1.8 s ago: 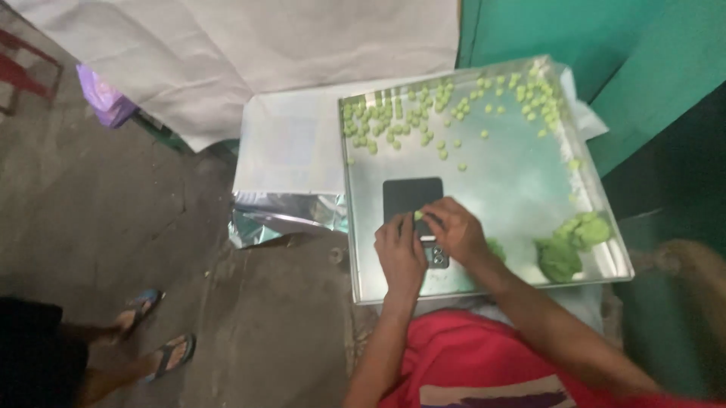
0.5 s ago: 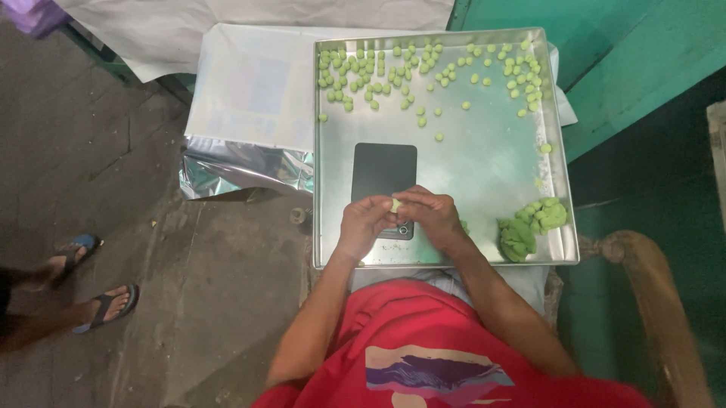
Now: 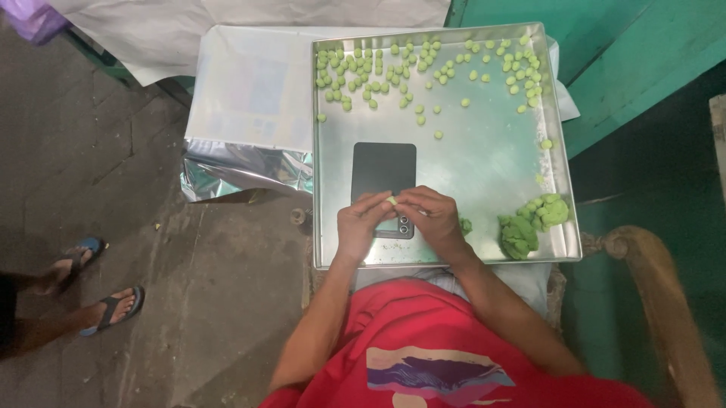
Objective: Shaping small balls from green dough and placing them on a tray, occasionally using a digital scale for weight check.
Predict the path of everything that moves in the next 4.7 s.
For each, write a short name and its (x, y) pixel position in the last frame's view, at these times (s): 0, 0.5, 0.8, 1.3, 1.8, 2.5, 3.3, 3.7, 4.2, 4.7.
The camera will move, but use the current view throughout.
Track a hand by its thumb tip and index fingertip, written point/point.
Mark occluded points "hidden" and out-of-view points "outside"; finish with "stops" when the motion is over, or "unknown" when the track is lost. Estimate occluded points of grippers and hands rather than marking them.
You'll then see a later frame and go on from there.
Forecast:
left hand: (390, 205)/(390, 195) (388, 205)/(392, 202) (390, 203)/(401, 203) (397, 216)/(399, 207) (395, 207)/(395, 201) (389, 206)/(391, 198) (395, 209)/(391, 195) (388, 205)/(390, 192) (390, 207)/(389, 200) (389, 209)/(385, 199)
right hand: (395, 210)/(394, 198) (396, 210)/(397, 199) (395, 209)/(395, 198) (403, 210)/(398, 212) (397, 205)/(398, 201) (401, 201)/(399, 200) (396, 201)/(396, 213) (396, 203)/(395, 203) stops

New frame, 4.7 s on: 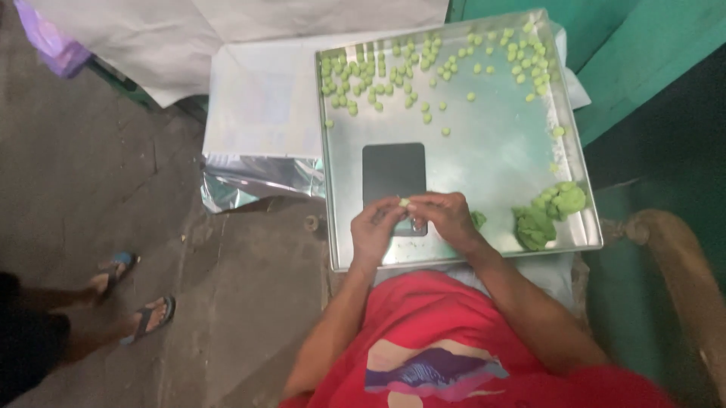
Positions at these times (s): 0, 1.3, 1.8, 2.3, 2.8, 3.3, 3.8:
small green dough piece: (404, 203) (408, 209) (408, 207) (409, 213) (402, 211) (408, 208) (413, 219)
left hand: (403, 212)/(398, 202) (406, 212)/(404, 206) (410, 214)/(408, 201) (413, 219)/(411, 206) (403, 216)/(398, 205) (410, 217)/(410, 207) (415, 225)/(411, 208)
right hand: (410, 210)/(409, 205) (414, 211)/(411, 207) (411, 206)/(410, 203) (416, 209)/(412, 211) (406, 215)/(406, 212) (408, 211)/(407, 206) (416, 214)/(417, 220)

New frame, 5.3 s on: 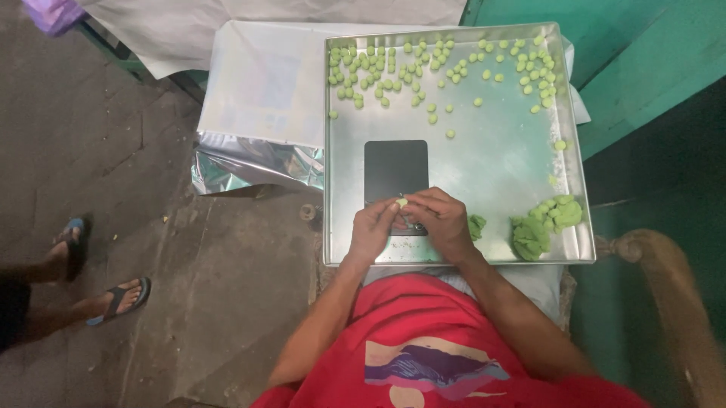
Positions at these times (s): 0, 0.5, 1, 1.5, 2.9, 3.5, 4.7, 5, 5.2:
small green dough piece: (402, 203) (405, 204) (407, 217) (439, 193) (443, 184) (442, 186) (437, 184) stops
left hand: (397, 205)/(405, 201) (401, 209)/(398, 191) (404, 216)/(394, 184) (404, 214)/(404, 192) stops
right hand: (406, 208)/(404, 197) (396, 217)/(398, 192) (401, 219)/(397, 209) (431, 195)/(425, 187) (446, 180)/(434, 176) (442, 180)/(433, 186) (441, 184)/(435, 176) (445, 180)/(437, 173) (440, 182)/(437, 169)

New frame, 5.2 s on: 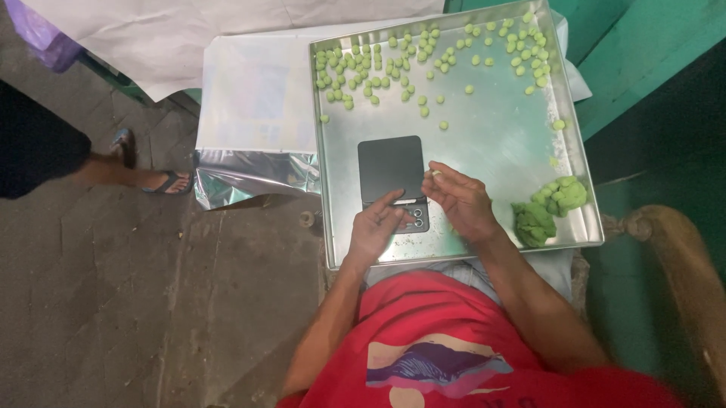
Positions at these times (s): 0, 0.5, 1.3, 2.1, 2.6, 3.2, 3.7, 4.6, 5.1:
left hand: (401, 211)/(403, 193) (402, 212)/(403, 193) (402, 212)/(404, 193) (402, 212)/(404, 193) (402, 212)/(404, 193) (402, 212)/(404, 194) (405, 213)/(406, 194) (389, 220)/(396, 195) (392, 216)/(400, 194)
right hand: (436, 176)/(432, 163) (439, 174)/(432, 166) (451, 167)/(437, 176) (440, 171)/(431, 164) (444, 170)/(435, 167) (437, 177)/(434, 163) (434, 185)/(434, 164) (445, 177)/(449, 169) unknown

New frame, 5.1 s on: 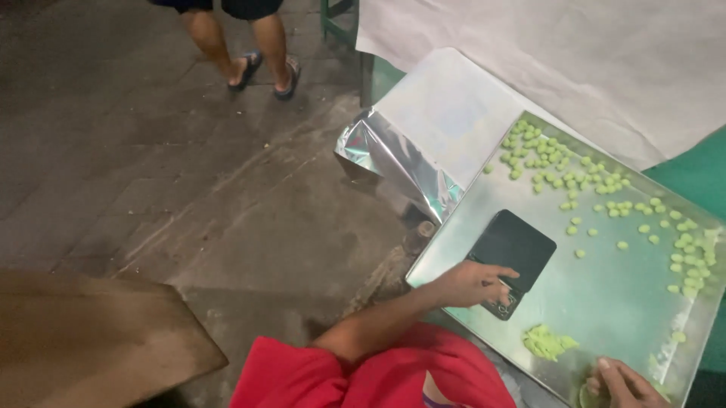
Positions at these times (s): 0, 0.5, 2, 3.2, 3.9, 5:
small green dough piece: hidden hidden (526, 309) (538, 262) (526, 264) (587, 321)
small green dough piece: hidden hidden hidden (515, 254) hidden (484, 261)
left hand: (507, 289)/(519, 276) (490, 293)/(505, 282) (513, 315)/(528, 294) (508, 259)/(513, 252) (510, 261)/(515, 253) (487, 268)/(493, 259)

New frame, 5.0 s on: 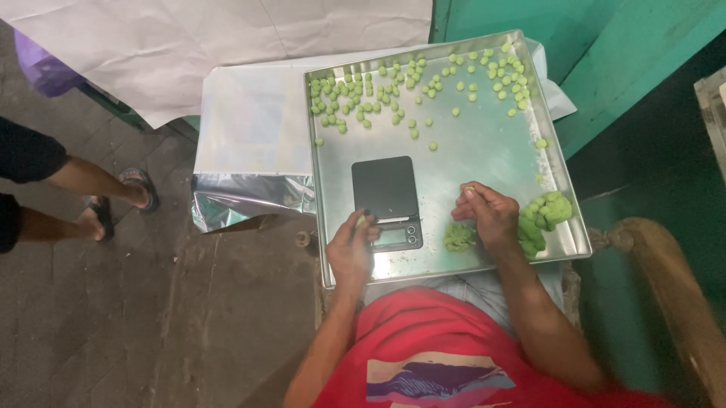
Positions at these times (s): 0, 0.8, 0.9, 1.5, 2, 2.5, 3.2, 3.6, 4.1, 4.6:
small green dough piece: (468, 192) (462, 201) (465, 202) (471, 196) (460, 201) (459, 194) (453, 194) (460, 195) stops
left hand: (368, 224)/(367, 213) (371, 224)/(377, 224) (364, 222)/(374, 222) (366, 222)/(373, 220) (377, 225)/(374, 215) (361, 219)/(366, 208) (369, 222)/(371, 207) (375, 223)/(373, 220) (369, 223)/(370, 211) (370, 223)/(372, 210)
right hand: (468, 192)/(465, 187) (462, 194)/(457, 199) (467, 191)/(459, 198) (472, 186)/(462, 200) (461, 195)/(460, 193) (459, 197)/(457, 187) (457, 198)/(458, 185) (466, 192)/(462, 186) (453, 201)/(453, 191) (458, 197)/(458, 184)

